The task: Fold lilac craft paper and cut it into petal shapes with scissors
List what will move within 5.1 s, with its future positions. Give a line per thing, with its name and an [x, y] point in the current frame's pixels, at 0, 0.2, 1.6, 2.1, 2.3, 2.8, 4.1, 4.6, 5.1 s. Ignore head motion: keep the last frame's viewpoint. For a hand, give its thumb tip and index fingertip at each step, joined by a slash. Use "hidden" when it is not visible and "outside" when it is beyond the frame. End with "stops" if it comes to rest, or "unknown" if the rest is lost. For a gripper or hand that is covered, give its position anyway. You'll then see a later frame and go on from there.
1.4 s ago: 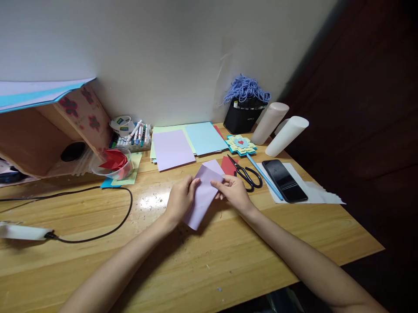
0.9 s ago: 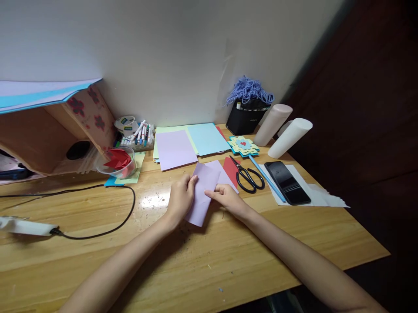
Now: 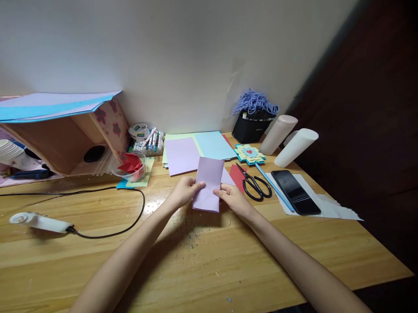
creased lilac paper sheet: [208, 184] [213, 181] [224, 179] [216, 173] [220, 175] [213, 174] [219, 174] [218, 177] [214, 175]
left hand: [207, 183]/[203, 192] [214, 188]/[211, 195] [221, 192]/[218, 194] [214, 188]/[212, 190] [217, 190]/[215, 193] [209, 189]/[206, 189] [192, 177]/[190, 179] [197, 183]/[195, 185] [186, 172]/[192, 170]
right hand: [213, 189]/[212, 192] [216, 187]/[216, 189] [221, 185]/[224, 201] [242, 169]/[237, 177] [220, 188]/[221, 192] [234, 179]/[235, 181] [229, 182]/[229, 178] [227, 184]/[226, 180] [232, 179]/[237, 187]

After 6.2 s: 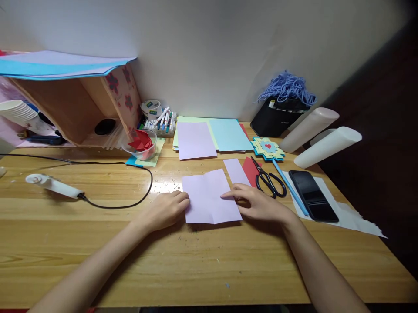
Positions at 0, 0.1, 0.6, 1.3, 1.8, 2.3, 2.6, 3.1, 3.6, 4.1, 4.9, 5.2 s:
creased lilac paper sheet: [209, 197] [209, 195] [204, 187] [207, 191] [207, 190] [209, 188] [209, 189] [210, 192] [216, 199] [230, 186] [227, 190] [226, 191]
left hand: [184, 206]/[187, 208] [188, 206]/[189, 206] [190, 192]/[185, 189] [192, 197]/[192, 195] [196, 192]/[186, 179] [195, 190]/[189, 173] [195, 188]/[195, 191] [198, 190]/[197, 190] [222, 188]/[211, 193] [229, 173]/[217, 184] [224, 173]/[218, 184] [225, 173]/[219, 185]
right hand: [238, 205]/[223, 200] [233, 205]/[226, 204] [223, 187]/[229, 194] [226, 195]/[230, 202] [225, 193]/[236, 199] [227, 185]/[233, 174] [231, 183]/[233, 184] [231, 184]/[232, 184] [234, 183]/[233, 175] [240, 178]/[237, 175] [246, 173]/[241, 186] [246, 175]/[246, 187]

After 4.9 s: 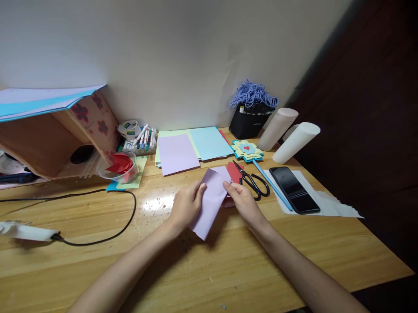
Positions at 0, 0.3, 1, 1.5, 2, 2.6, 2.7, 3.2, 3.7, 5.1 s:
creased lilac paper sheet: [210, 203] [208, 204] [209, 199] [207, 195] [204, 230] [201, 207] [205, 208] [215, 202] [206, 202] [224, 188]
left hand: [204, 186]/[201, 198] [205, 186]/[201, 198] [210, 189]/[205, 196] [206, 185]/[203, 192] [211, 203]/[214, 207] [193, 192]/[196, 196] [199, 193]/[201, 198] [212, 198]/[208, 203] [202, 192]/[202, 196] [178, 175]/[178, 182]
right hand: [223, 183]/[223, 195] [223, 184]/[227, 196] [217, 190]/[220, 203] [216, 192]/[215, 201] [207, 214]/[218, 222] [216, 194]/[213, 196] [217, 194]/[214, 192] [219, 194]/[218, 196] [241, 175]/[237, 175] [240, 176]/[238, 175]

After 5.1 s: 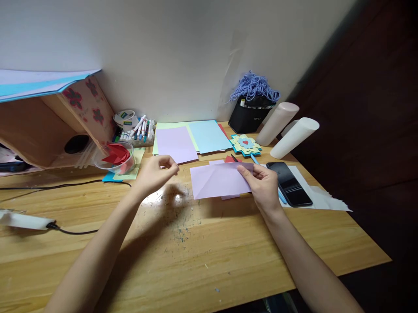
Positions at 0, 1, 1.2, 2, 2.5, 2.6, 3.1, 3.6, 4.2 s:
creased lilac paper sheet: [221, 180] [193, 187] [193, 191] [186, 192] [186, 189] stops
left hand: [176, 167]/[176, 174] [196, 181]/[185, 185] [195, 183]/[187, 188] [185, 219]/[183, 212] [177, 205]/[173, 207] [177, 205]/[173, 207] [179, 204]/[180, 196] [181, 214]/[195, 203] [190, 222]/[195, 204]
right hand: [238, 168]/[236, 168] [211, 198]/[209, 191] [211, 196]/[208, 187] [201, 204]/[200, 206] [200, 195]/[205, 193] [200, 194]/[204, 193] [200, 192]/[204, 192] [201, 191]/[204, 193] [202, 196]/[198, 195]

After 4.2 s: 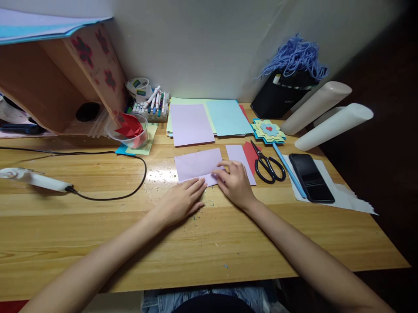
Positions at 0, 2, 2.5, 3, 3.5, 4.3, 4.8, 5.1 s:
creased lilac paper sheet: [199, 168] [201, 171] [201, 171] [206, 183] [203, 185] [201, 187] [204, 185] [206, 185]
left hand: [203, 202]/[208, 185] [184, 202]/[183, 199] [198, 190]/[193, 184] [195, 176]/[196, 168] [196, 184]/[202, 177] [195, 184]/[204, 172] [202, 189]/[203, 180] [206, 199]/[204, 185]

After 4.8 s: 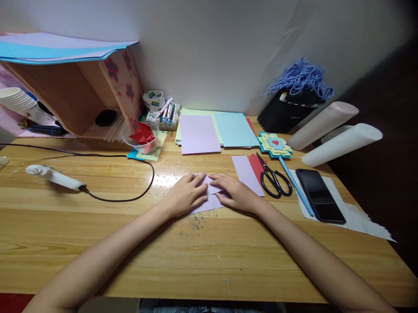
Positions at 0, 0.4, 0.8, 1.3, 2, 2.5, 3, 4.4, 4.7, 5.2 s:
left hand: [207, 198]/[208, 189] [210, 208]/[209, 194] [212, 213]/[210, 194] [211, 217]/[211, 196] [209, 217]/[210, 195] [204, 197]/[207, 195] [196, 184]/[191, 172] [206, 196]/[211, 182] [214, 211]/[211, 184] [219, 218]/[211, 185]
right hand: [219, 194]/[210, 186] [223, 198]/[212, 184] [240, 204]/[229, 196] [213, 181]/[206, 176] [239, 200]/[234, 196] [223, 187]/[216, 184] [217, 191]/[208, 185] [215, 189]/[208, 175] [214, 186]/[206, 175] [211, 184]/[204, 176]

